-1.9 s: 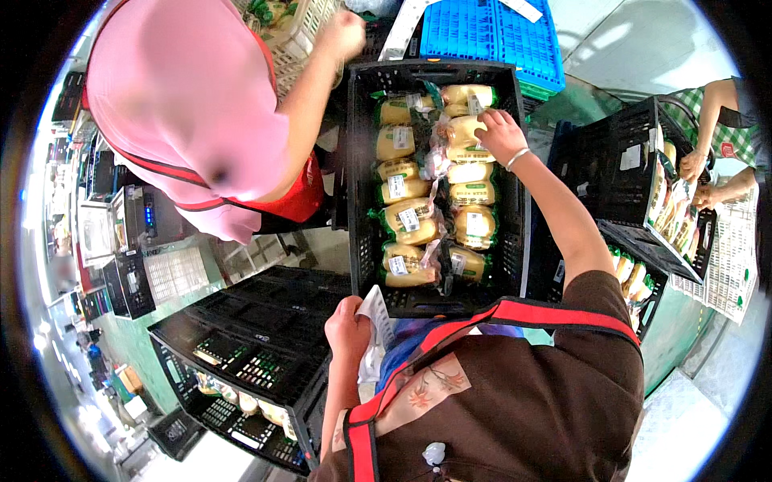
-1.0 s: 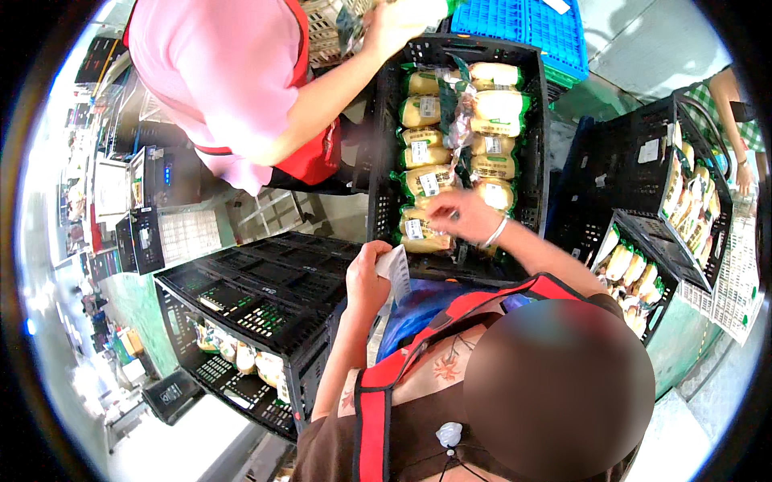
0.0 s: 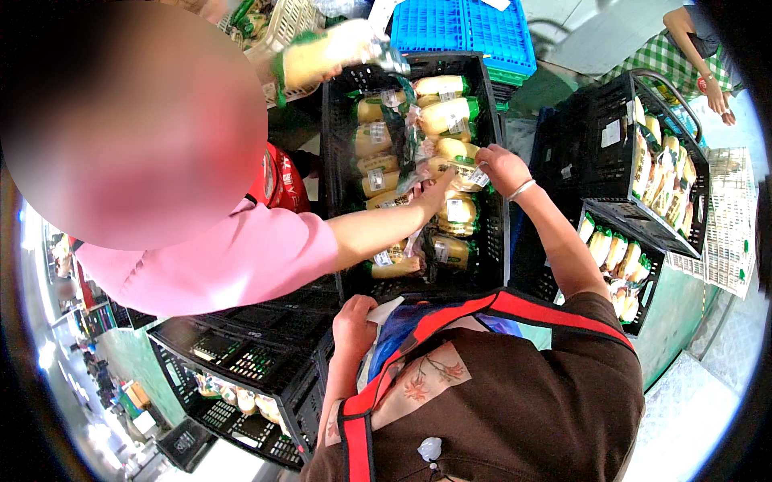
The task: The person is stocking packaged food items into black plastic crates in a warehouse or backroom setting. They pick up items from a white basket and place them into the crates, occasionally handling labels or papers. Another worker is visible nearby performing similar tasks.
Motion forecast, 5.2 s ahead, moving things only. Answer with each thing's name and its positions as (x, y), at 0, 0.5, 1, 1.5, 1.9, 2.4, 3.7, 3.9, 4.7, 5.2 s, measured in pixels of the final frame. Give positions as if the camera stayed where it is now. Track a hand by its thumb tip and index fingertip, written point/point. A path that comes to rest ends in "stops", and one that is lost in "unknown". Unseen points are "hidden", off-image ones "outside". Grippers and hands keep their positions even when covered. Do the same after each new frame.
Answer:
white label backing strip: (385, 313) (387, 311) (390, 310) (384, 303) (388, 306) (374, 308) (380, 308) (389, 315) (399, 324) (427, 307)
white barcode sticker: (479, 176) (461, 174) stops
white barcode sticker: hidden hidden hidden hidden hidden (464, 227) (432, 245) (426, 286) stops
white barcode sticker: hidden hidden hidden hidden hidden hidden hidden (396, 301) (490, 195) (510, 199)
left hand: (367, 319)/(373, 307) (371, 318)/(376, 304) (371, 315)/(377, 305) (373, 306)/(377, 294) (381, 307)/(378, 300) (357, 314)/(352, 309) (365, 311)/(369, 303) (373, 310)/(374, 304) (379, 330)/(381, 321) (416, 299)/(418, 295)
right hand: (484, 166)/(480, 161) (461, 167)/(457, 162) (458, 153)/(458, 137) (441, 157)/(441, 151) (402, 293)/(399, 286) (474, 206)/(476, 198) (436, 240)/(438, 221) (402, 304)/(391, 291) (483, 239)/(499, 203) (496, 232)/(512, 199)

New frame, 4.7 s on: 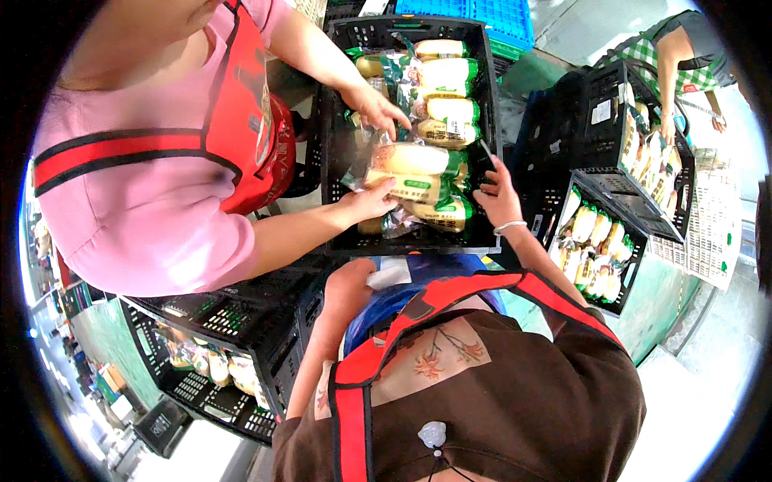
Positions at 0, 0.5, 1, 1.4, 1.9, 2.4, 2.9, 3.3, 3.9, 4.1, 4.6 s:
white label backing strip: (390, 274) (417, 259) (415, 249) (423, 261) (408, 271) (398, 272) (372, 255) (358, 255) (342, 268) (345, 274) (364, 268)
white barcode sticker: (486, 149) (506, 154) (490, 171) (449, 160) (450, 160) (450, 160) (451, 160) hidden hidden hidden hidden
left hand: (368, 281)/(370, 270) (406, 250)/(409, 245) (408, 239)/(410, 235) (423, 247)/(420, 244) (400, 261)/(401, 251) (392, 259)/(389, 251) (360, 262)/(349, 244) (350, 261)/(334, 245) (319, 272)/(316, 256) (318, 274)/(314, 263) (333, 283)/(333, 269)
right hand: (476, 193)/(494, 159) (491, 187)/(508, 154) (493, 203)/(501, 179) (450, 170)/(452, 163) (447, 173)/(447, 158) (450, 148)/(458, 139) (431, 196)/(432, 172) (386, 202)/(378, 182) (338, 272)/(327, 250) (331, 259)/(323, 246) (445, 95)/(447, 60)

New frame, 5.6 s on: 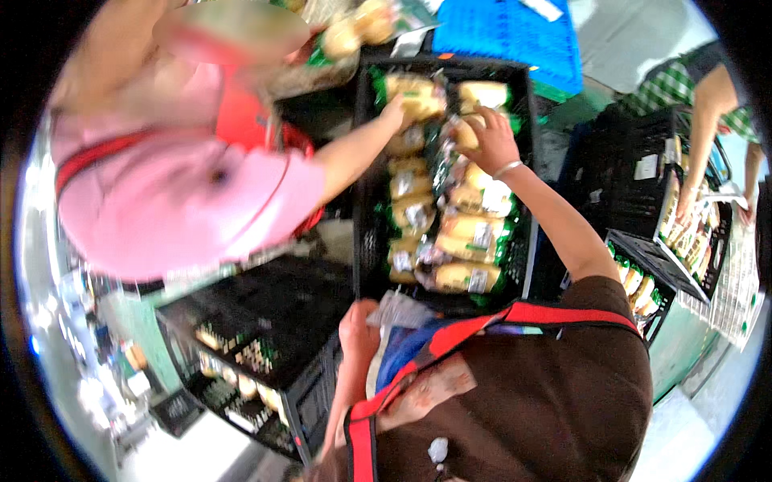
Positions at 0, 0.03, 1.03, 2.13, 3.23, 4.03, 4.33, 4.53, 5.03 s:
white label backing strip: (401, 312) (401, 310) (417, 315) (406, 320) (407, 323) (401, 310) (410, 314) (413, 301) (391, 321)
white barcode sticker: hidden hidden (448, 113) (413, 91) (414, 99) stops
white barcode sticker: hidden hidden hidden hidden hidden hidden hidden (402, 259) (432, 150)
left hand: (369, 320)/(374, 307) (369, 318)/(373, 305) (377, 328)/(377, 318) (371, 328)/(370, 320) (374, 336)/(376, 324) (372, 320)/(371, 306) (381, 307)/(376, 295) (376, 306)/(371, 298) (370, 326)/(369, 319)
right hand: (462, 146)/(467, 116) (454, 165)/(456, 138) (463, 118)/(466, 118) (424, 113)/(420, 100) (417, 111)/(416, 103) (398, 169)/(393, 154) (395, 297)/(391, 287) (419, 241)/(419, 238) (444, 152)/(446, 155)

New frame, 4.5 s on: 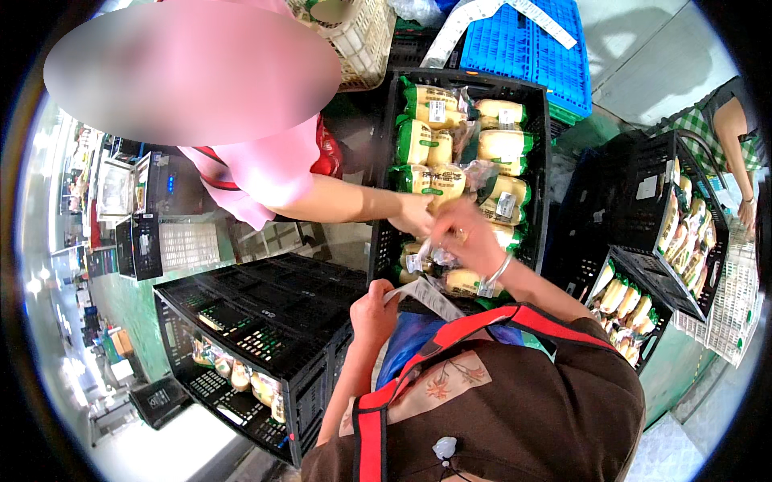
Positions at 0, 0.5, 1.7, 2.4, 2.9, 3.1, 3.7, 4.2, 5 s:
white label backing strip: (427, 296) (402, 316) (412, 307) (409, 307) (411, 316) (409, 316) (411, 318) (414, 322) (422, 347)
white barcode sticker: (425, 248) (453, 157) (440, 146) stops
white barcode sticker: hidden hidden hidden (386, 294) (424, 234) (423, 219) (456, 192) (449, 201) (431, 225)
left hand: (390, 299)/(387, 290) (381, 320)/(381, 312) (385, 304)/(382, 294) (380, 313)/(377, 307) (379, 327)/(374, 324) (381, 331)/(376, 327) (384, 335)/(378, 332) (385, 336)/(381, 332) (391, 342)/(392, 335)
right hand: (441, 234)/(442, 231) (463, 161)/(465, 163) (402, 284)/(394, 277) (403, 279)/(397, 269) (432, 233)/(438, 234) (432, 217)/(437, 219) (453, 194)/(462, 200) (456, 195)/(455, 199) (410, 337)/(403, 326)

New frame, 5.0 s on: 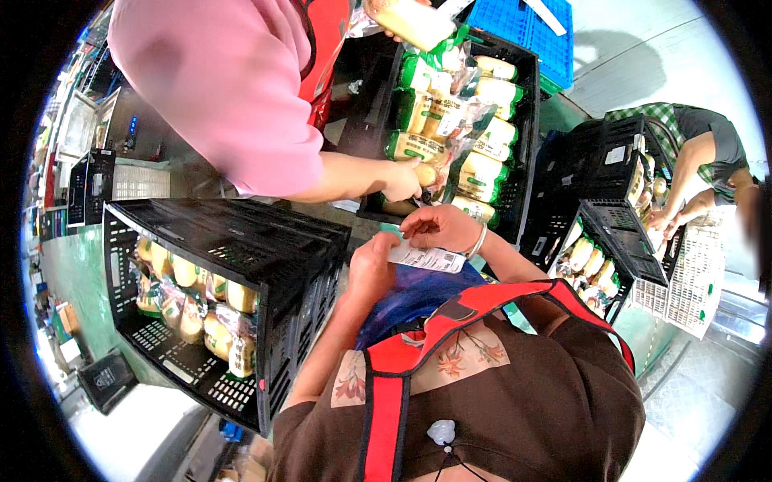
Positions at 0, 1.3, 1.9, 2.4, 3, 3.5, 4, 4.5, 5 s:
white label backing strip: (426, 257) (396, 261) (393, 272) (416, 264) (391, 269) (382, 284) (389, 286) (398, 288) (409, 290)
white barcode sticker: hidden (432, 137) (419, 149) stops
white barcode sticker: hidden hidden hidden (417, 264) (429, 202) (422, 189) (425, 194) (414, 201) (415, 210)
left hand: (388, 255)/(393, 243) (375, 273)/(372, 264) (374, 281)/(372, 274) (396, 269)/(398, 255) (382, 271)/(376, 261) (373, 288)/(366, 284) (351, 294)/(343, 289) (336, 300)/(329, 299) (376, 281)/(360, 297)
right hand: (414, 243)/(406, 231) (436, 144)/(437, 146) (422, 156)/(422, 138) (423, 246)/(414, 234) (442, 203)/(445, 199) (428, 198)/(428, 192) (433, 206)/(434, 202) (407, 202)/(404, 182) (404, 298)/(379, 281)

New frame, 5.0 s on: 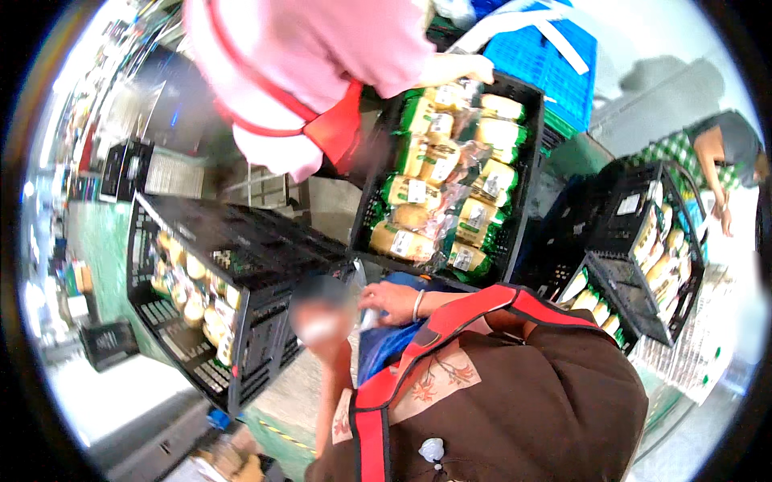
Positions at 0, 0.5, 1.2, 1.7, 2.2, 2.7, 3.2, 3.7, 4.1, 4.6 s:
black plastic crate of packaged food: (450, 175) (455, 172) (450, 202) (472, 215) (467, 214) (463, 214) (461, 191) (423, 147) (405, 140) (405, 140)
left hand: (340, 305)/(323, 316) (380, 319)/(361, 293) (353, 273)/(349, 262) (384, 265)/(379, 260) (399, 273)/(396, 266) (389, 280)/(392, 294) (363, 150)/(360, 141) (384, 160)/(385, 163) (302, 139)/(307, 138) (202, 93)/(199, 90)
right hand: (379, 327)/(359, 307) (425, 280)/(431, 269) (483, 320)/(482, 313) (533, 352)/(532, 349) (542, 334)/(535, 331) (552, 348)/(551, 347) (559, 346)/(560, 350) (409, 178)/(412, 172) (366, 166)/(374, 165) (374, 162)/(382, 162)

